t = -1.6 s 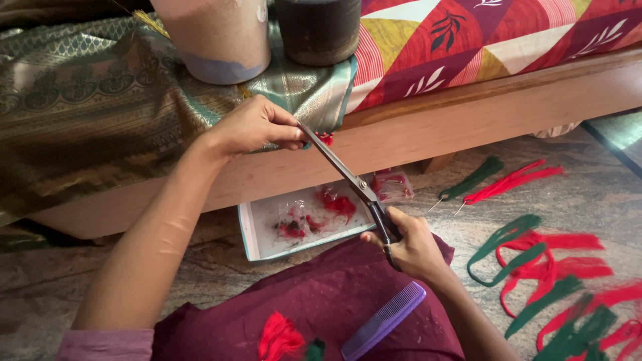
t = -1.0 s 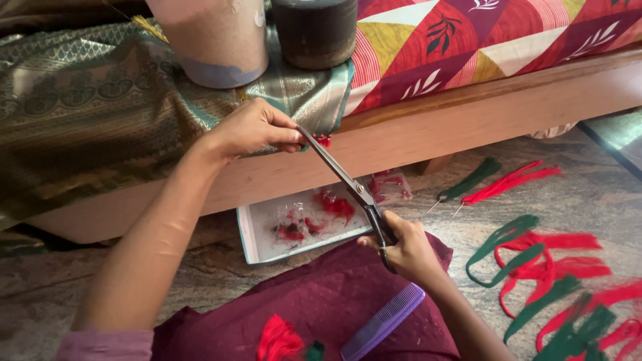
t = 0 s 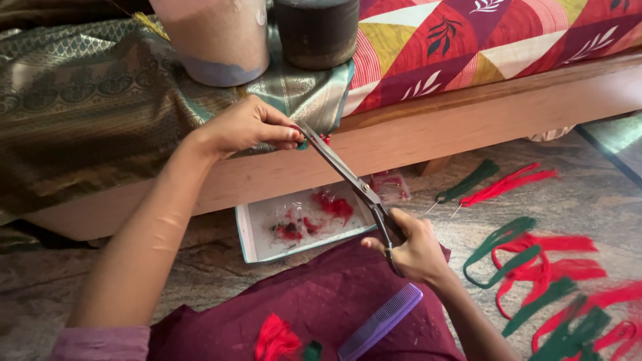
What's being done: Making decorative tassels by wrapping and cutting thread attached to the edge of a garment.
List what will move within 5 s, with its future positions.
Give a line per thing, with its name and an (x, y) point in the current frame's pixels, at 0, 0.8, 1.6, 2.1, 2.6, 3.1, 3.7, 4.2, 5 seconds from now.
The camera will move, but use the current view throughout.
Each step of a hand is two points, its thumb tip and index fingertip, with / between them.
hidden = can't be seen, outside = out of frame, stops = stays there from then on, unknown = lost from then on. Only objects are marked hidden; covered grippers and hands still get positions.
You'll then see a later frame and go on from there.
large black-handled scissors: (365, 189) (360, 185) (360, 183) (362, 183) (359, 181) (361, 181) (358, 180) (365, 183) (361, 176)
right hand: (363, 243)/(394, 241) (363, 234)/(388, 234) (365, 233)/(395, 232) (371, 229)/(392, 228) (364, 232)/(395, 227) (369, 226)/(392, 225) (364, 228)/(387, 224) (375, 228)/(397, 227) (370, 219)/(393, 217)

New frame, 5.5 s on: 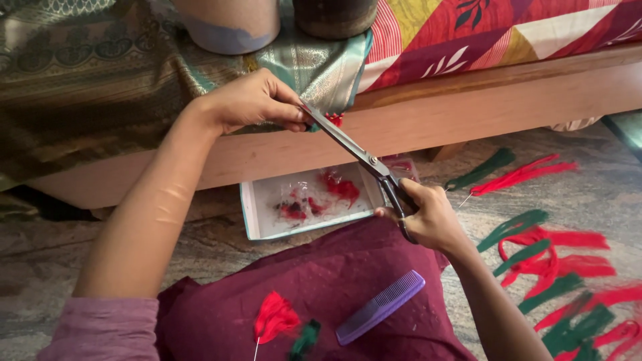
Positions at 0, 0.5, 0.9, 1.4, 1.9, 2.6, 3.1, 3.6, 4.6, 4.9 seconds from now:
large black-handled scissors: (371, 160) (383, 164) (373, 163) (384, 163) (405, 166) (397, 144) (384, 139) (380, 141) (381, 142) (383, 151)
left hand: (302, 117)/(311, 114) (303, 116)/(310, 116) (301, 117)/(311, 117) (296, 175)/(312, 164) (298, 124)/(301, 130) (307, 132)/(307, 130) (306, 133)/(308, 134) (306, 135)/(308, 135) stops
right hand: (377, 211)/(406, 210) (383, 213)/(408, 210) (377, 213)/(407, 211) (384, 214)/(407, 211) (422, 197)/(429, 191) (431, 172)/(444, 164) (427, 165)/(430, 156) (422, 167)/(427, 159) (426, 168)/(435, 160) (426, 178)/(430, 166)

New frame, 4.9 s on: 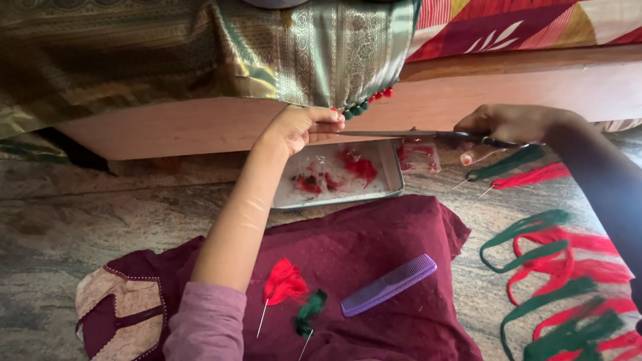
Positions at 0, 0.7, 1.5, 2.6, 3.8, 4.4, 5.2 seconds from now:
large black-handled scissors: (414, 133) (411, 130) (409, 132) (392, 301) (419, 146) (418, 131) (416, 128)
left hand: (338, 114)/(340, 114) (339, 114)/(341, 115) (338, 114)/(340, 114) (336, 101)/(336, 114) (341, 108)/(342, 110) (339, 114)/(340, 113) (340, 113)/(342, 113)
right hand: (458, 164)/(462, 153) (451, 163)/(459, 154) (445, 166)/(463, 157) (416, 317)/(423, 301) (462, 173)/(476, 172) (456, 159)/(451, 145) (453, 160)/(455, 146)

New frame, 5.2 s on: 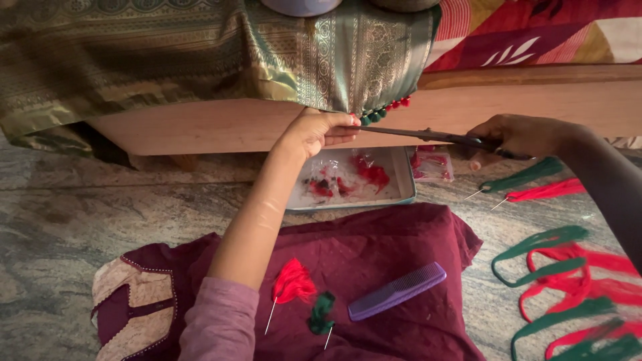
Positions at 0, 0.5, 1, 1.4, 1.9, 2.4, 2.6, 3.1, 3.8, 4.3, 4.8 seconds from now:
large black-handled scissors: (429, 135) (431, 143) (426, 137) (430, 144) (427, 138) (430, 147) (431, 145) (425, 140) (435, 211) (407, 282) (443, 205)
right hand: (466, 169)/(469, 155) (467, 178)/(462, 158) (461, 171)/(468, 158) (464, 178)/(472, 163) (465, 172)/(472, 160) (464, 181)/(477, 168) (464, 182)/(475, 165) (457, 175)/(467, 163) (460, 240)/(457, 226) (432, 311)/(437, 301) (464, 231)/(464, 218)

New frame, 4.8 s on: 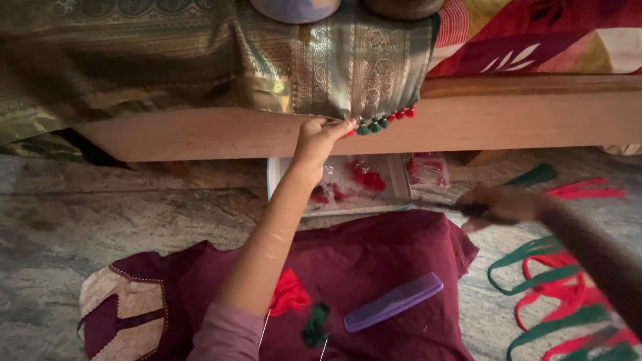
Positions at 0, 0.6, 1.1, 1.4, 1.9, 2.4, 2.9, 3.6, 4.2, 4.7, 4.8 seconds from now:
large black-handled scissors: (441, 206) (431, 146) (426, 136) (424, 137) (426, 137) (428, 142) (425, 138) (423, 139) (428, 141) stops
right hand: (462, 231)/(462, 218) (471, 146)/(474, 164) (465, 165)/(482, 159) (468, 166)/(486, 156) (467, 167)/(472, 156) (468, 173)/(468, 157) (463, 170)/(465, 155) (459, 169)/(458, 153) (465, 171)/(465, 151) stops

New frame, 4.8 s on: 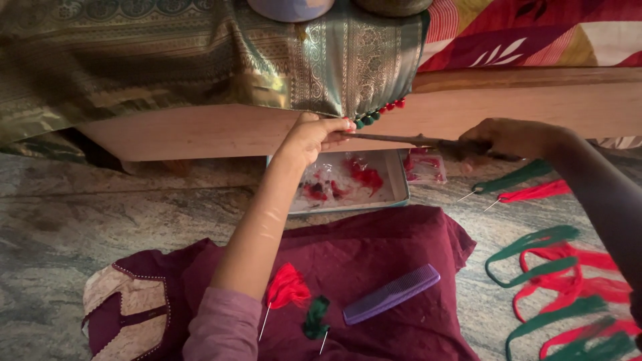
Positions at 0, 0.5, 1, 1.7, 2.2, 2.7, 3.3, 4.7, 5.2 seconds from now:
right hand: (457, 170)/(461, 154) (456, 168)/(459, 155) (472, 162)/(464, 151) (461, 168)/(466, 157) (463, 170)/(469, 157) (468, 172)/(473, 157) (457, 171)/(459, 156) (463, 170)/(474, 158) (461, 170)/(463, 158)

